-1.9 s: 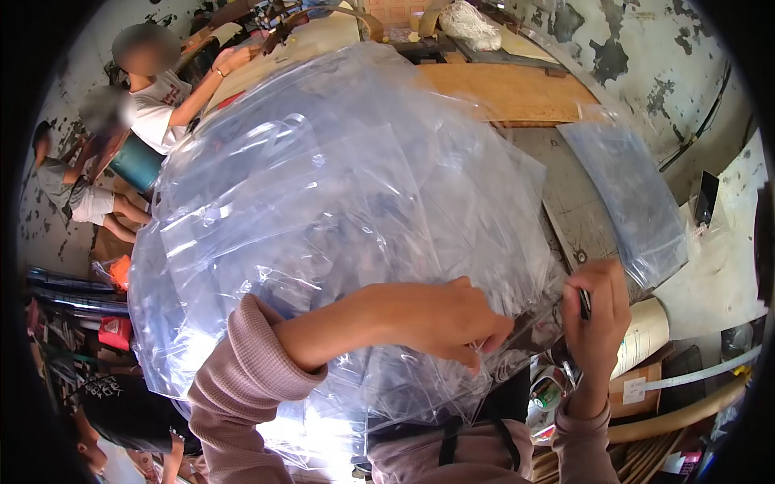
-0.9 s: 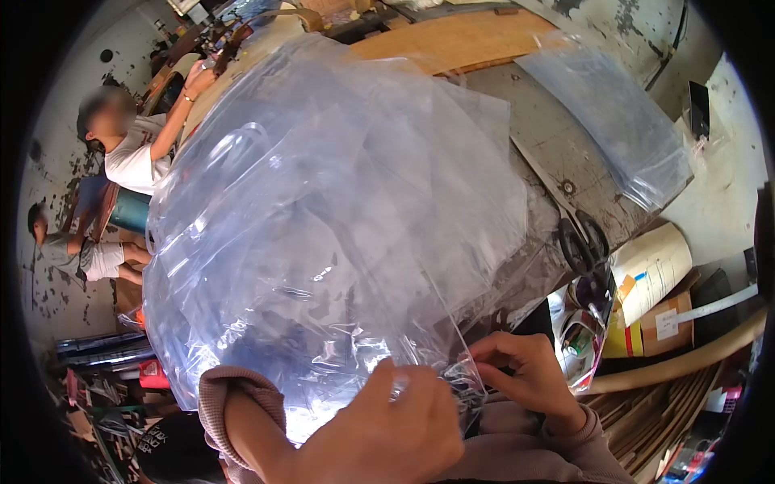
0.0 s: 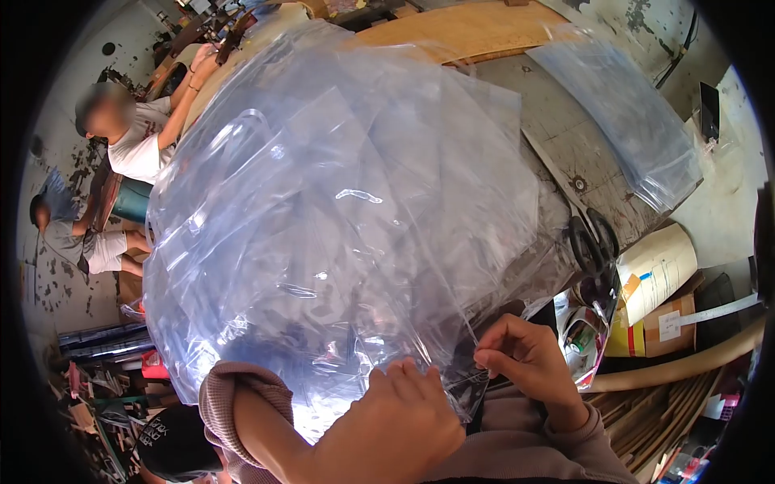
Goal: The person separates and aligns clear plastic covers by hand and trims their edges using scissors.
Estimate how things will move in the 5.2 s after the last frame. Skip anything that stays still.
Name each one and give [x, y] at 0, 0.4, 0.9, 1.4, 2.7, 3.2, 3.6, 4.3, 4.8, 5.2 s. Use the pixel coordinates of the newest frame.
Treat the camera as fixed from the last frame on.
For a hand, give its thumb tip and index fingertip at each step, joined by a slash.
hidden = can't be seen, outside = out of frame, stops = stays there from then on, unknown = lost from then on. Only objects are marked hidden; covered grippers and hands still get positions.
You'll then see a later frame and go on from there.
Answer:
clear plastic cover: [339, 254] [335, 250] [415, 225] [449, 214] [481, 186] [648, 89] [618, 113] stops
clear plastic cover: hidden hidden hidden hidden hidden hidden [245, 187] [248, 196] [329, 186] [385, 197]
left hand: [399, 422]/[395, 402] [475, 355]/[488, 335] [374, 393]/[289, 359] [420, 394]/[430, 372] [439, 375]/[418, 364] [453, 341]/[453, 325] [455, 366]/[459, 346] [192, 261]/[182, 209] [387, 337]/[385, 332] [381, 329]/[379, 311]
right hand: [476, 356]/[481, 350] [479, 351]/[477, 330] [565, 285]/[564, 253] [557, 283]/[558, 242] [568, 279]/[576, 246] [725, 138]/[721, 123] [650, 161]/[652, 147] [600, 287]/[598, 275] [594, 309]/[598, 288] [482, 291]/[495, 278]

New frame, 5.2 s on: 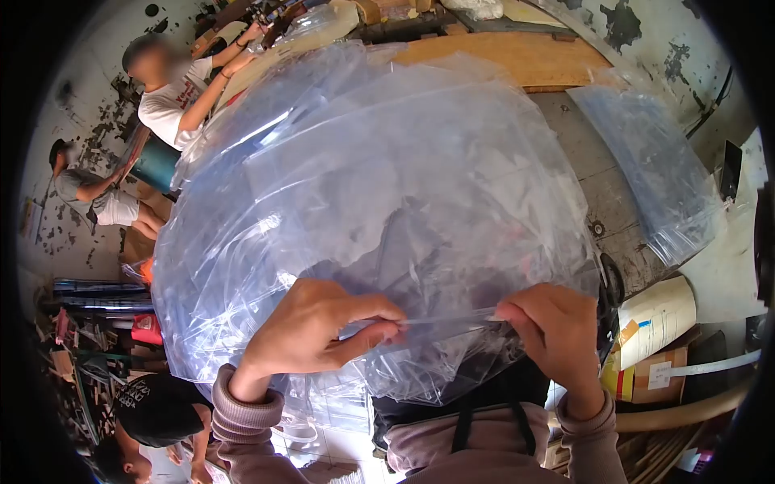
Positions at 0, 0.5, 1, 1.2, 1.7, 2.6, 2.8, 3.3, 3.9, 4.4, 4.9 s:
clear plastic cover: [418, 212] [408, 223] [415, 212] [420, 212] [416, 211] [396, 220] [398, 220] [398, 221] [375, 231] [390, 229] [395, 221]
left hand: [396, 337]/[398, 320] [390, 347]/[399, 325] [380, 314]/[388, 306] [369, 300]/[381, 295] [353, 279]/[369, 282] [316, 325]/[315, 316] [319, 328]/[316, 328] [313, 323]/[325, 333] [365, 445]/[346, 421] [519, 374]/[519, 341] [537, 358]/[506, 284]
right hand: [496, 316]/[509, 306] [514, 314]/[522, 310] [527, 318]/[527, 303] [555, 312]/[560, 292] [558, 239]/[556, 245] [560, 243]/[561, 256] [562, 245]/[562, 257] [565, 245]/[564, 257] [489, 166]/[508, 154] [541, 331]/[546, 286] [549, 301]/[504, 280]

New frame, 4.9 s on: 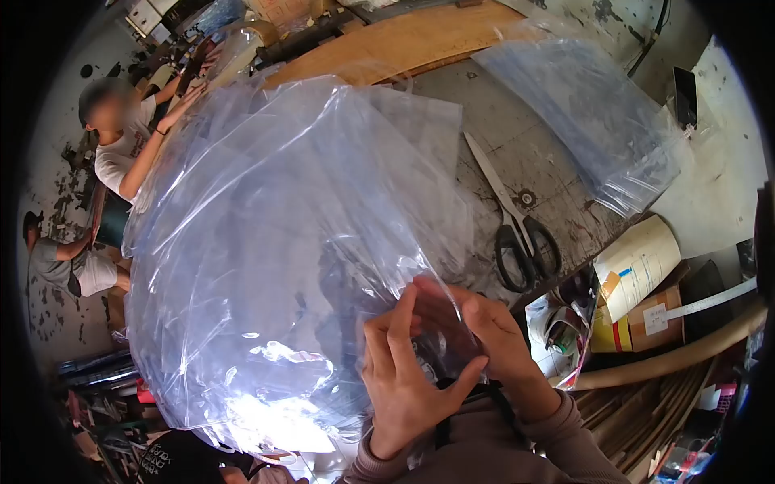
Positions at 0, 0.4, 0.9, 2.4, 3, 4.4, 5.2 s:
black-handled scissors: [512, 214] [512, 214] [512, 214] [512, 214] [512, 214] [494, 386] [504, 365]
clear plastic cover: [297, 248] [283, 249] [285, 260] [293, 245] [295, 251] [292, 247] [315, 243]
left hand: [477, 355]/[410, 290] [462, 347]/[402, 295] [412, 332]/[403, 312] [355, 323]/[339, 294] [471, 368]/[467, 353] [462, 363]/[459, 370] [460, 359]/[469, 354]
right hand: [467, 298]/[420, 281] [454, 342]/[433, 301] [445, 380]/[440, 335] [475, 364]/[479, 351] [512, 308]/[525, 288] [481, 454]/[474, 414] [490, 436]/[478, 393]

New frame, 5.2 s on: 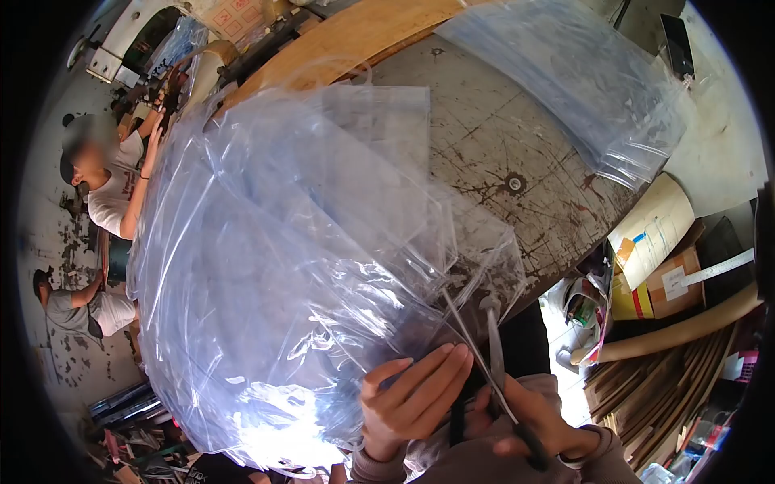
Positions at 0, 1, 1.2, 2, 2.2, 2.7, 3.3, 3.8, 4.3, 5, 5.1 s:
black-handled scissors: [495, 384] [483, 385] [482, 384] [480, 378] [479, 376] [478, 378] [477, 374] stops
clear plastic cover: [285, 272] [283, 277] [283, 279] [283, 275] [282, 276] [279, 280] [277, 279] stops
right hand: [486, 453]/[478, 404] [472, 452]/[474, 411] [467, 451]/[473, 409] [462, 451]/[475, 404] [468, 452]/[478, 402] [471, 454]/[476, 407] [471, 439]/[474, 394] [475, 439]/[479, 389] [479, 436]/[472, 380] [476, 431]/[478, 382] [476, 434]/[478, 382]

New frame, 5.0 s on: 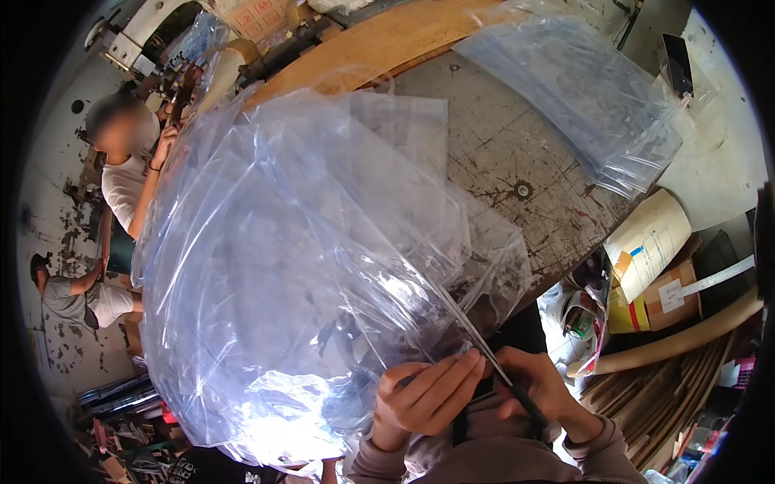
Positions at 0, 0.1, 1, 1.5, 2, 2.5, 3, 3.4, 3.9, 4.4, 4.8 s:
black-handled scissors: [490, 357] [490, 358] [484, 354] [536, 222] [514, 228] [528, 225] [556, 272] [502, 390] [496, 383] [488, 368] [487, 359]
clear plastic cover: [293, 266] [296, 267] [289, 262] [276, 269] [273, 271] [278, 266] [283, 262] [288, 262] stops
left hand: [466, 373]/[474, 363] [467, 370]/[474, 364] [461, 367]/[468, 359] [427, 374]/[397, 380] [429, 376]/[391, 380] [440, 374]/[416, 378] [465, 372]/[445, 366] [468, 376]/[446, 362] [463, 366]/[461, 347] [458, 362]/[462, 345] [452, 361]/[462, 342]
right hand: [486, 420]/[486, 375] [486, 423]/[486, 375] [480, 420]/[484, 360] [549, 285]/[572, 236] [514, 301]/[520, 261] [544, 271]/[563, 229] [564, 333]/[582, 271] [490, 450]/[496, 407] [489, 447]/[490, 403] [480, 429]/[486, 383] [476, 419]/[481, 373]

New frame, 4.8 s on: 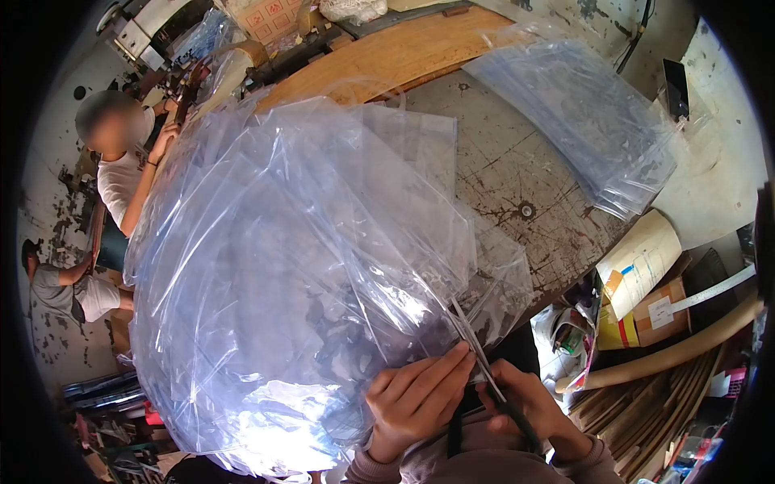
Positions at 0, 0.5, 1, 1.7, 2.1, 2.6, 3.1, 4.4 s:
black-handled scissors: [488, 373] [485, 368] [485, 370] [482, 367] [482, 363] [482, 359] [480, 362] [519, 243]
left hand: [453, 375]/[465, 356] [450, 373]/[463, 352] [447, 377]/[461, 354] [444, 375]/[459, 353] [447, 372]/[461, 352] [447, 373]/[461, 351] [446, 374]/[460, 352] [426, 387]/[393, 373]
right hand: [476, 430]/[479, 387] [473, 436]/[480, 386] [475, 435]/[480, 388] [469, 427]/[478, 380] [466, 428]/[482, 376] [473, 426]/[485, 381] [468, 421]/[477, 373] [510, 317]/[525, 277]

